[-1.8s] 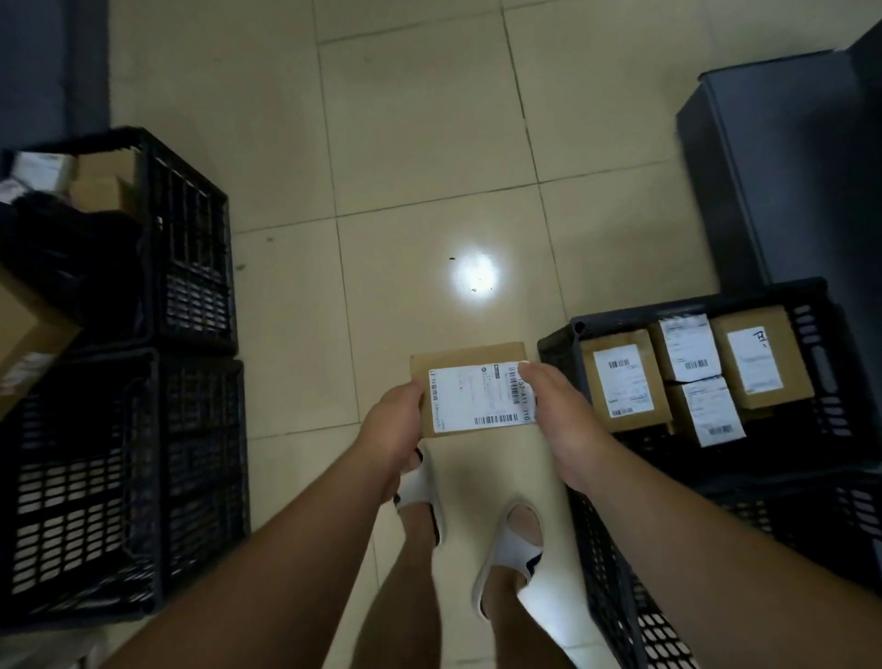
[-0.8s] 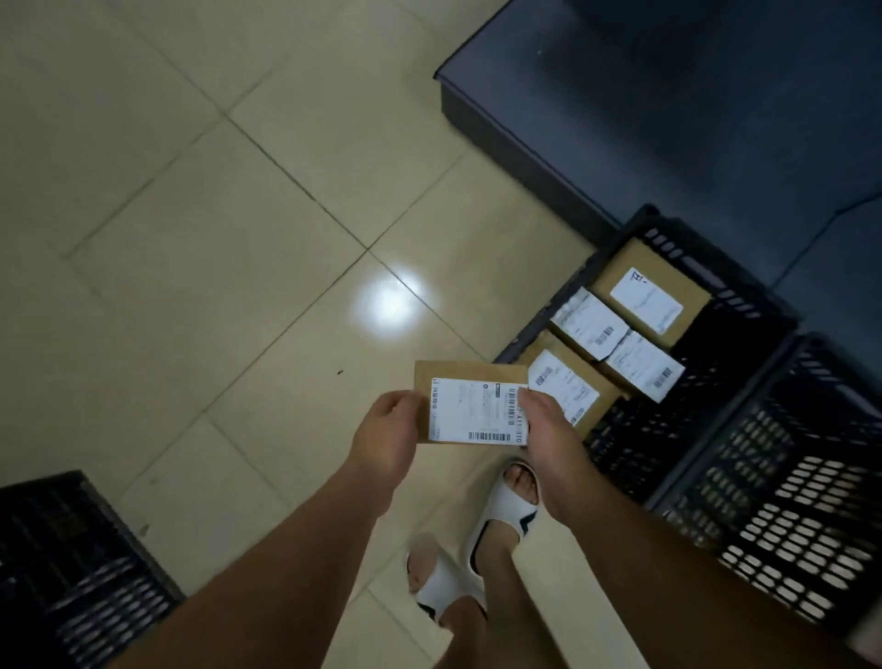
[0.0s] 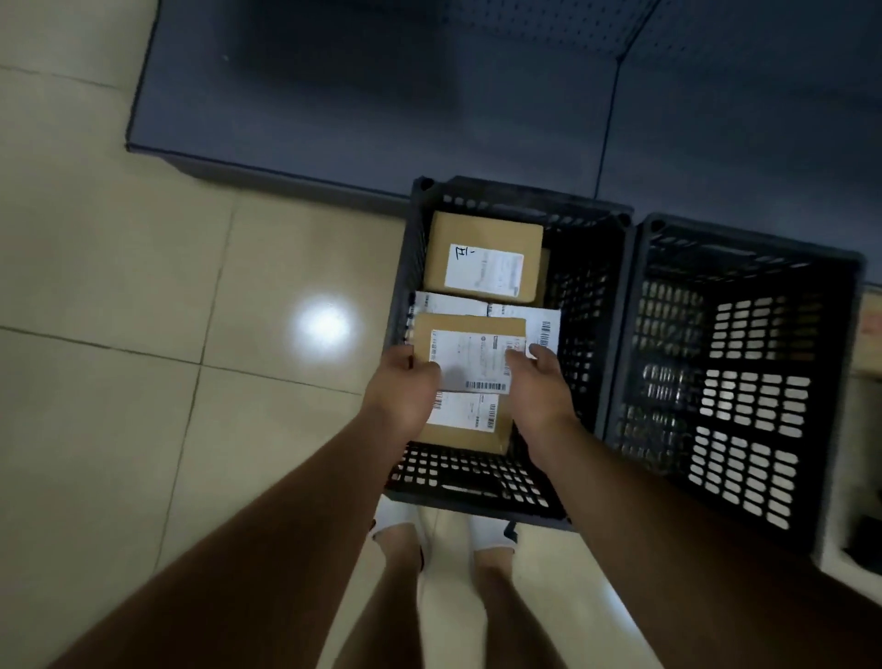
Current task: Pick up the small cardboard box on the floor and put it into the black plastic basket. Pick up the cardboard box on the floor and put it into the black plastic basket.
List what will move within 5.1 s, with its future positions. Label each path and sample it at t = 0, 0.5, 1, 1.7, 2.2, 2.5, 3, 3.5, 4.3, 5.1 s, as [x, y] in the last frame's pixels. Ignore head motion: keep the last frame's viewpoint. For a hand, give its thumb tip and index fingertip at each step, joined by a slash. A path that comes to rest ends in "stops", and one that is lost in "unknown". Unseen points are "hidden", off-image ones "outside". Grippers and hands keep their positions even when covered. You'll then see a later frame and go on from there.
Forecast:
small cardboard box with white label: [469, 353] [461, 322] [452, 315] [444, 318] stops
left hand: [430, 369]/[435, 353] [448, 334]/[437, 324] [441, 337]/[432, 318] [484, 379]/[486, 316] [593, 499]/[589, 423] [713, 587]/[702, 513] outside outside outside outside
right hand: [511, 350]/[521, 340] [496, 329]/[506, 317] [458, 344]/[488, 314] [557, 399]/[584, 346] [706, 561]/[777, 519] outside/[871, 662] outside outside outside outside

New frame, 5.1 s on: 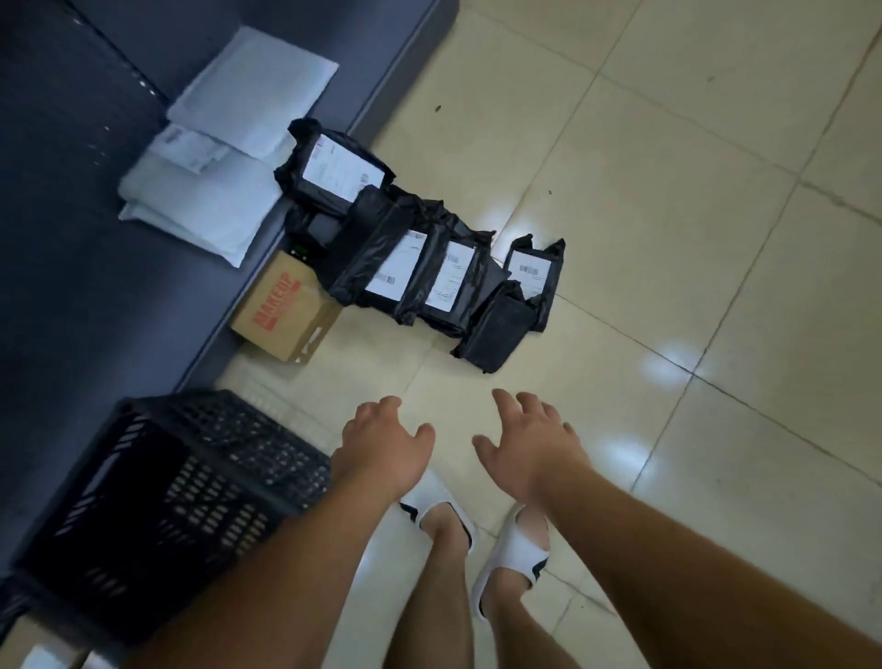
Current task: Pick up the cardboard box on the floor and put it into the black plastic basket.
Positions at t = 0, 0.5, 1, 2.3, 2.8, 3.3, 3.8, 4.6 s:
cardboard box with red MAKEUP print: [287, 308] [287, 308] [287, 308] [283, 310] [272, 350] [264, 340] [280, 339] [218, 631]
left hand: [425, 419]/[396, 395] [279, 393]/[264, 391] [259, 365]/[249, 371] [251, 327]/[258, 337] [232, 371]/[236, 388] [174, 373]/[203, 392] [207, 392]/[214, 397] outside
right hand: [479, 429]/[498, 387] [312, 367]/[333, 335] [280, 309]/[294, 288] [282, 279]/[285, 272] [259, 297]/[275, 299] [253, 257]/[266, 282] [256, 256]/[283, 268] [112, 596]/[172, 548]

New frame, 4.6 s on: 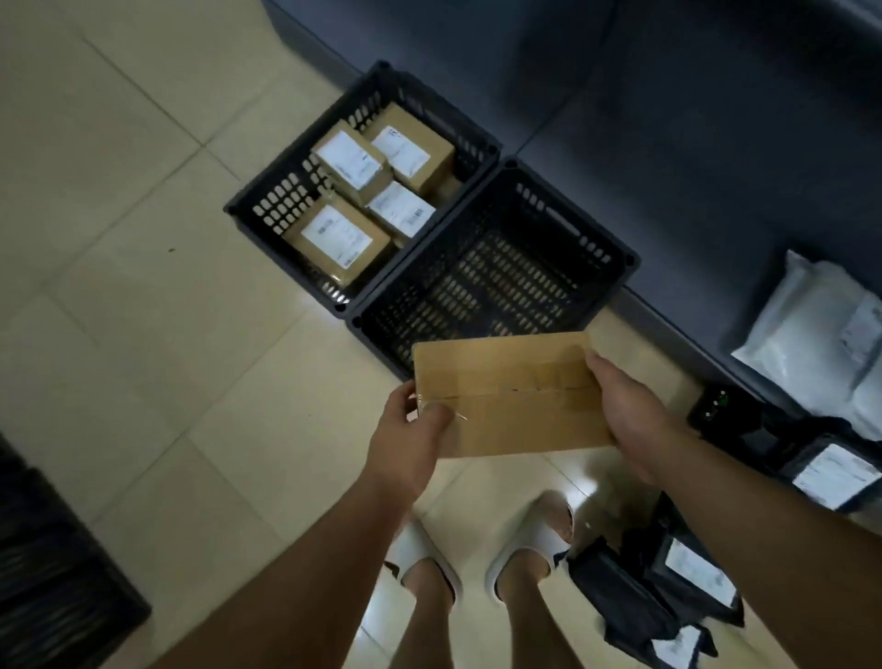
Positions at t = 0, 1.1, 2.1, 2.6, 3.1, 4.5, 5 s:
cardboard box with red MAKEUP print: [510, 395] [140, 357] [53, 291] [146, 216] [264, 185] [323, 215] [322, 213]
left hand: [445, 395]/[428, 377] [36, 421]/[64, 412] outside [40, 205]/[62, 210] [190, 140]/[197, 144] [294, 182]/[294, 176] [299, 182]/[303, 179]
right hand: [591, 347]/[585, 365] [173, 299]/[181, 295] [69, 246]/[103, 243] [179, 190]/[195, 184] [295, 178]/[309, 185] [334, 220]/[353, 225] [325, 218]/[367, 230]

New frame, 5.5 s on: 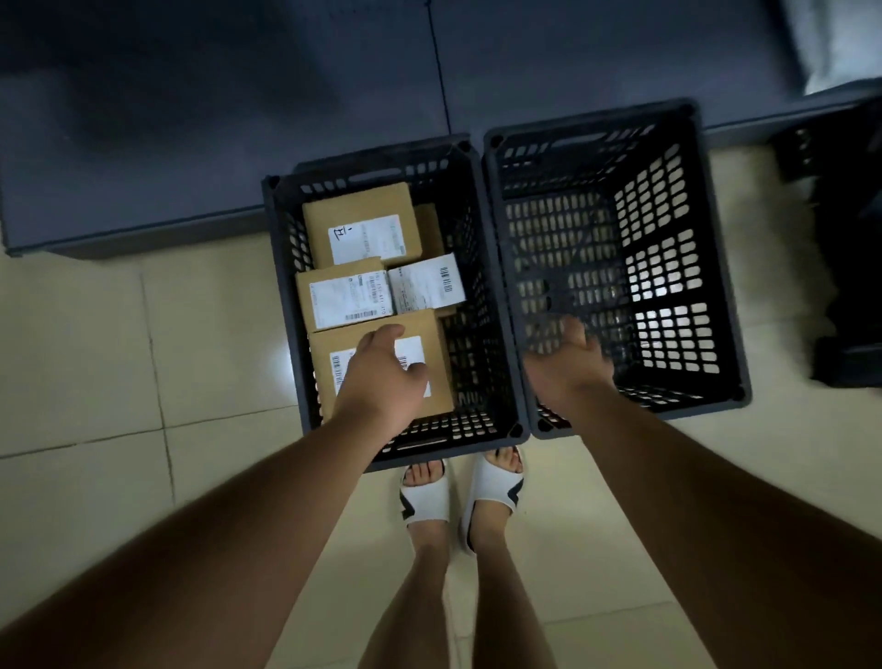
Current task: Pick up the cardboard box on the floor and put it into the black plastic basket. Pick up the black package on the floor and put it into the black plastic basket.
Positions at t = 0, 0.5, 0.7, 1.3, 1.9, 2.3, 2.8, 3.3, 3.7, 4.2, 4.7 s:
left hand: [414, 359]/[398, 322] [580, 385]/[566, 338] [666, 432]/[651, 379] outside outside outside outside outside [873, 228]/outside [881, 202]/outside outside
right hand: [528, 351]/[565, 316] [681, 411]/[733, 378] [751, 460]/[804, 428] outside outside outside outside outside outside outside outside

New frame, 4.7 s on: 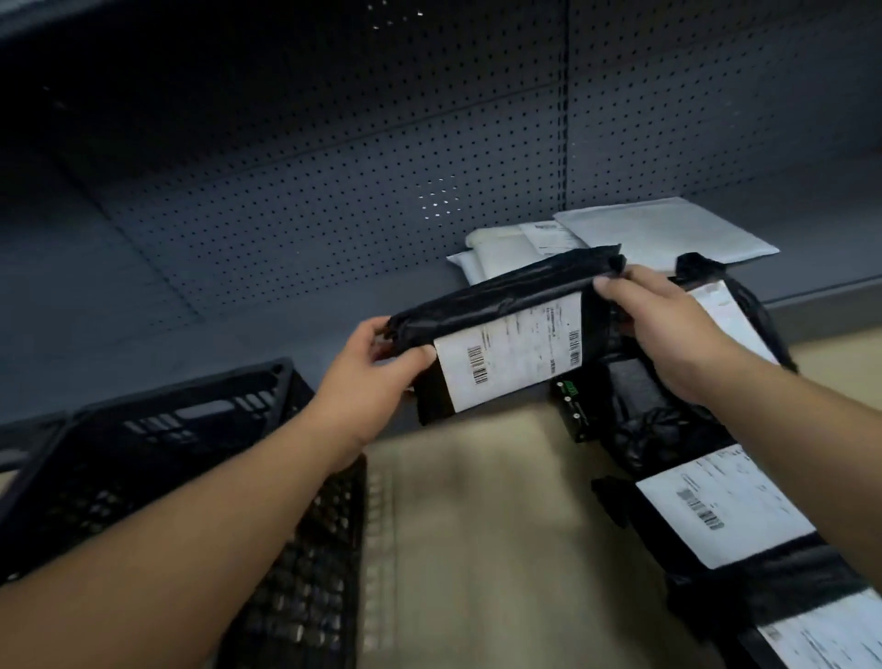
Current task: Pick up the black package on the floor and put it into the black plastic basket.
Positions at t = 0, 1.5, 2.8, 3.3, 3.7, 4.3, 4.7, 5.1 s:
black plastic package with white label: [504, 338] [180, 481] [227, 505] [237, 502] stops
black plastic package with white label: [724, 513] [724, 513] [724, 513] [724, 513] [724, 513] [724, 513] [724, 513] [750, 515]
left hand: [431, 352]/[412, 324] [96, 500]/[104, 506] [185, 537]/[181, 515] [204, 545]/[206, 538] [208, 469]/[211, 461] [399, 418]/[396, 390] [617, 510]/[610, 505] [664, 525]/[682, 523]
right hand: [592, 282]/[579, 280] [186, 458]/[217, 452] [232, 514]/[234, 510] [178, 436]/[188, 421] [275, 393]/[273, 377] [590, 365]/[586, 347] [782, 417]/[794, 424] [786, 429]/[799, 438]

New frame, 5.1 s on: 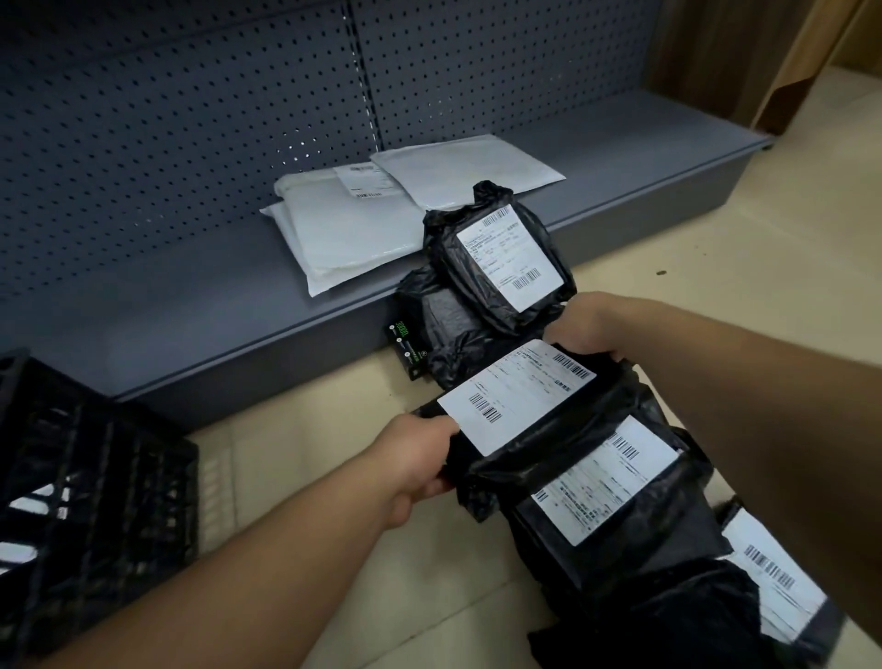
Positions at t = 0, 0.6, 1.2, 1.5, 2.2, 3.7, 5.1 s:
black plastic package with white label: [524, 406] [452, 371] [209, 345] [9, 398] outside [75, 613] hidden
left hand: [458, 433]/[475, 427] [358, 393]/[366, 380] outside/[2, 349] outside outside outside [452, 489]/[451, 476]
right hand: [552, 327]/[567, 333] [486, 298]/[499, 311] [203, 290]/[201, 305] outside outside outside [608, 377]/[629, 386]

